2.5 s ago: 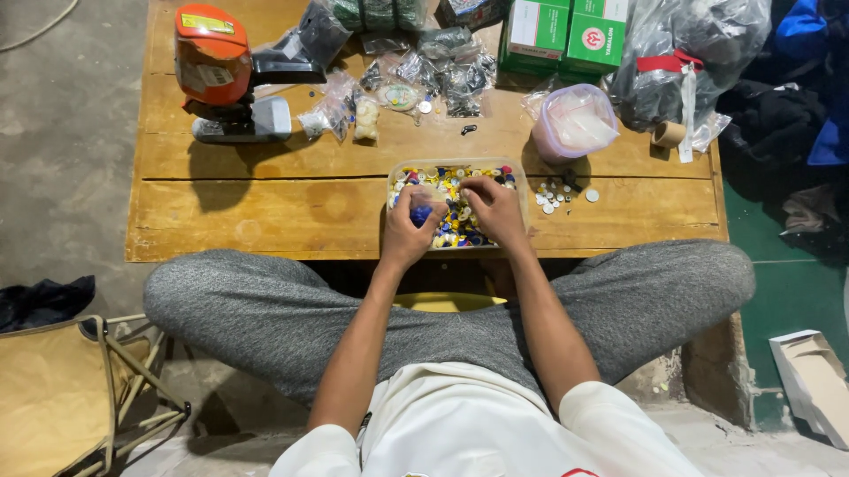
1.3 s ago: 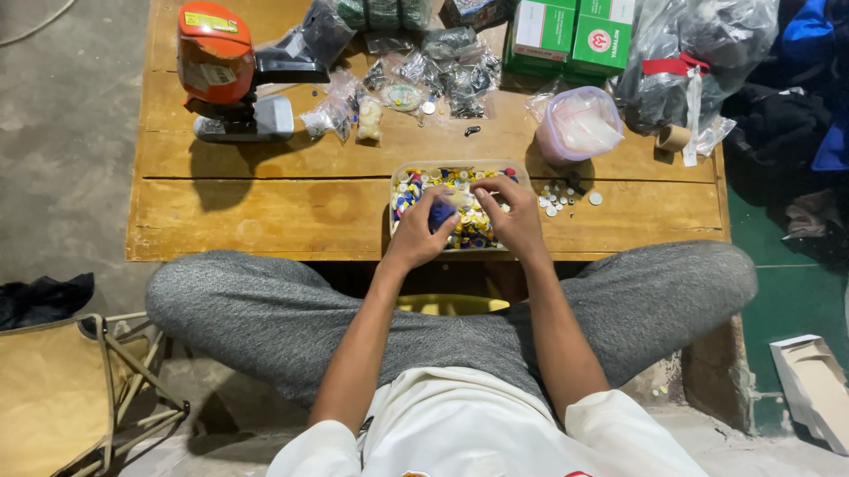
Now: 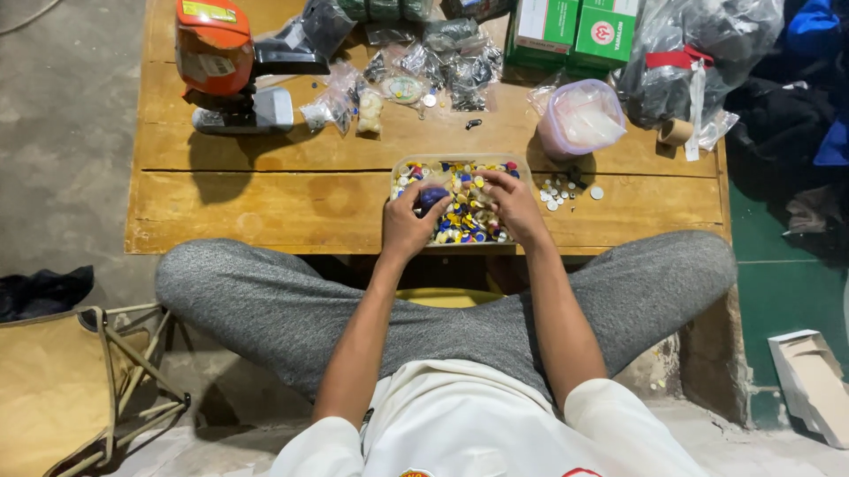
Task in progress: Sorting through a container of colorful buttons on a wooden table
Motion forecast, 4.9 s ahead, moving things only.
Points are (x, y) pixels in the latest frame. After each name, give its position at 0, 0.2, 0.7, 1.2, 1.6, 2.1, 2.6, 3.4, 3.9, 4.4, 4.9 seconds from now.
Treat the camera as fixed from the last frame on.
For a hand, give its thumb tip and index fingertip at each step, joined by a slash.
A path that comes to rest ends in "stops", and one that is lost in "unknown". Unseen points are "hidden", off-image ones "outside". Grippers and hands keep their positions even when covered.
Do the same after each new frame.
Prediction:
left hand: (454, 201)/(440, 186) (449, 200)/(438, 186) (443, 196)/(431, 175) stops
right hand: (483, 188)/(476, 170) (484, 214)/(459, 198) (478, 192)/(496, 162) (470, 198)/(478, 175) (458, 201)/(451, 178) (496, 193)/(481, 179) (470, 193)/(493, 175) (462, 203)/(478, 181) (464, 219)/(475, 179) (475, 197)/(474, 170) (488, 181)/(478, 162)

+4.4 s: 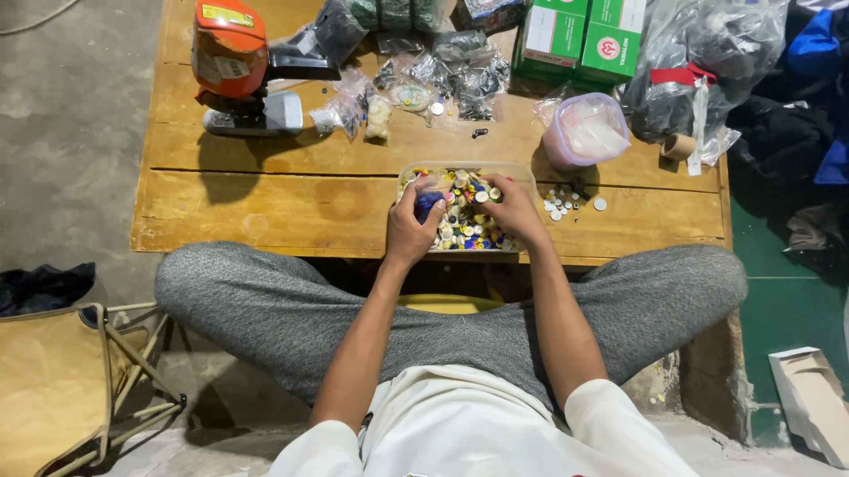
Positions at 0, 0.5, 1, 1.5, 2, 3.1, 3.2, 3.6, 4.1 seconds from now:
small clear plastic bag of blue buttons: (428, 200) (428, 199) (428, 200) (430, 199) (430, 199) (433, 205) (434, 206) (438, 207) (445, 215)
left hand: (442, 202)/(433, 183) (444, 203)/(435, 182) (442, 202)/(433, 183) (446, 202)/(433, 181) (445, 201)/(435, 181) (456, 207)/(441, 188) (459, 207)/(443, 194) (459, 208)/(451, 198) (465, 223)/(460, 203)
right hand: (479, 205)/(478, 178) (492, 188)/(482, 170) (481, 202)/(478, 179) (474, 199)/(466, 183) (481, 187)/(477, 181) (484, 194)/(482, 182) (486, 194)/(482, 184) (473, 192)/(475, 176) (470, 195)/(464, 187)

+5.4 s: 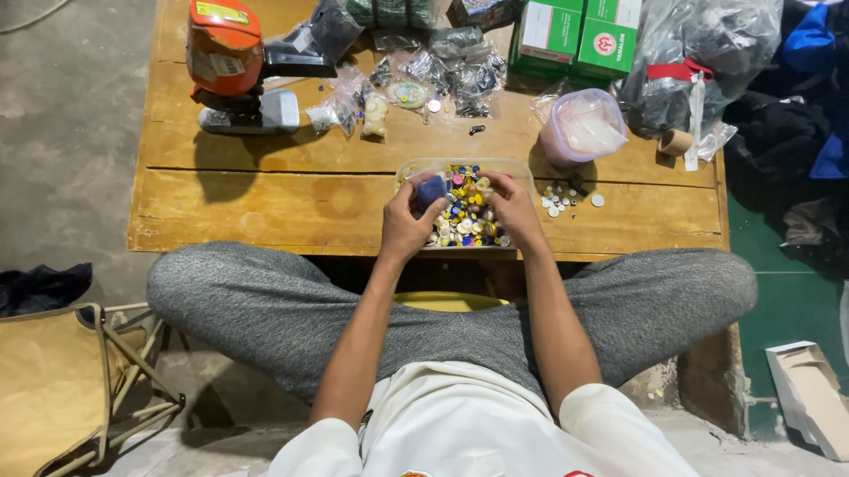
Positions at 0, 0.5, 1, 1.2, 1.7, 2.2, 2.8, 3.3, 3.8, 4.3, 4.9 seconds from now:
small clear plastic bag of blue buttons: (428, 192) (427, 191) (426, 193) (429, 194) (431, 197) (432, 199) (434, 202) (443, 210) (435, 200) stops
left hand: (445, 201)/(431, 173) (443, 200)/(433, 184) (445, 197)/(436, 184) (447, 199)/(437, 190) (449, 198)/(437, 183) (450, 199)/(440, 185) (453, 200)/(447, 190) (463, 213)/(459, 199) (450, 198)/(442, 188) (449, 201)/(435, 177) (451, 203)/(441, 191)
right hand: (485, 202)/(476, 172) (482, 195)/(477, 171) (489, 184)/(484, 172) (483, 183)/(475, 170) (477, 187)/(477, 178) (478, 178)/(484, 171) (477, 181)/(481, 172) (460, 202)/(461, 194) (452, 218)/(455, 198) (469, 200)/(464, 189) (472, 200)/(470, 188)

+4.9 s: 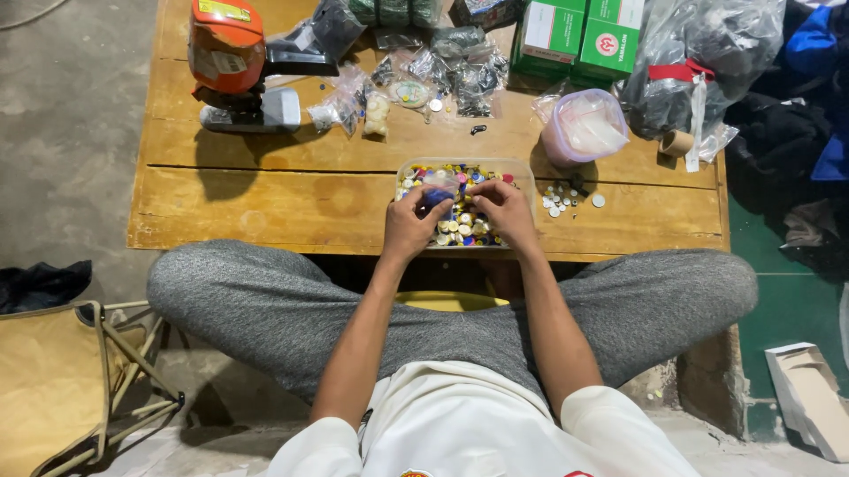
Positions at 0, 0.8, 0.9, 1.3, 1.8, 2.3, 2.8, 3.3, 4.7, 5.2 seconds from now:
small clear plastic bag of blue buttons: (436, 195) (443, 207) (445, 210) (445, 211) (440, 204) stops
left hand: (452, 203)/(442, 191) (465, 213)/(456, 196) (466, 217)/(456, 198) (466, 219)/(457, 199) (460, 207)/(451, 194) stops
right hand: (473, 199)/(471, 188) (475, 189)/(480, 177) (473, 191)/(476, 180) (467, 199)/(466, 190) (456, 221)/(460, 208) (466, 204)/(463, 196) (474, 195)/(466, 191) (474, 202)/(464, 194) (462, 213)/(462, 202) (474, 194)/(472, 186)

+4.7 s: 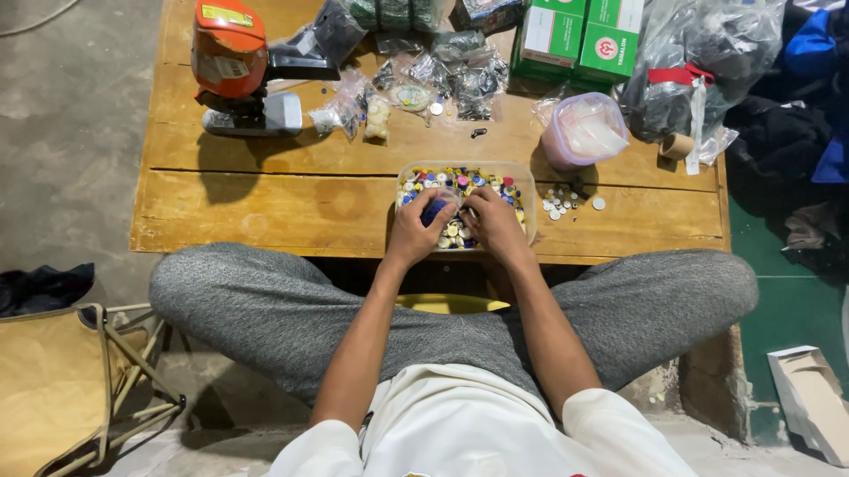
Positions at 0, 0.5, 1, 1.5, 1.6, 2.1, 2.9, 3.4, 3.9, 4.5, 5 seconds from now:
left hand: (456, 207)/(452, 197) (456, 208)/(452, 198) (459, 207)/(454, 197) (460, 208)/(454, 199) (459, 207)/(453, 199) (467, 220)/(463, 201) (453, 209)/(444, 193) (457, 211)/(446, 186) (456, 212)/(450, 195) (450, 205)/(449, 193) (460, 208)/(450, 193)
right hand: (462, 216)/(462, 205) (474, 197)/(472, 189) (477, 199)/(473, 185) (477, 199)/(471, 192) (479, 198)/(473, 191) (464, 207)/(463, 201) (469, 212)/(464, 203) (484, 197)/(478, 185) (478, 201)/(476, 186) (486, 192)/(479, 182) (466, 208)/(463, 199)

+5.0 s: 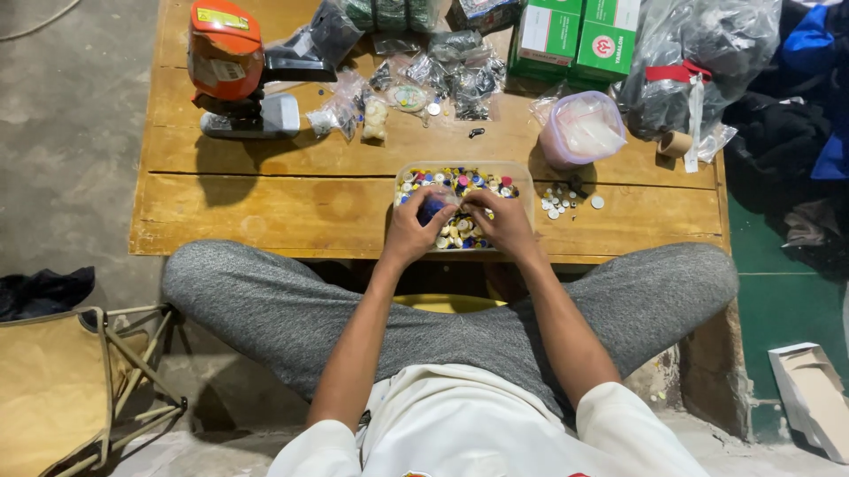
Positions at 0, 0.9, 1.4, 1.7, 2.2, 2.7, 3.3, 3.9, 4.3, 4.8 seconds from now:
right hand: (465, 209)/(462, 199) (474, 199)/(467, 192) (463, 224)/(462, 215) (469, 220)/(465, 212) (471, 218)/(467, 209) (468, 226)/(462, 214) (471, 210)/(471, 201) (473, 211)/(470, 197) (472, 210)/(470, 200) (475, 203)/(469, 194)

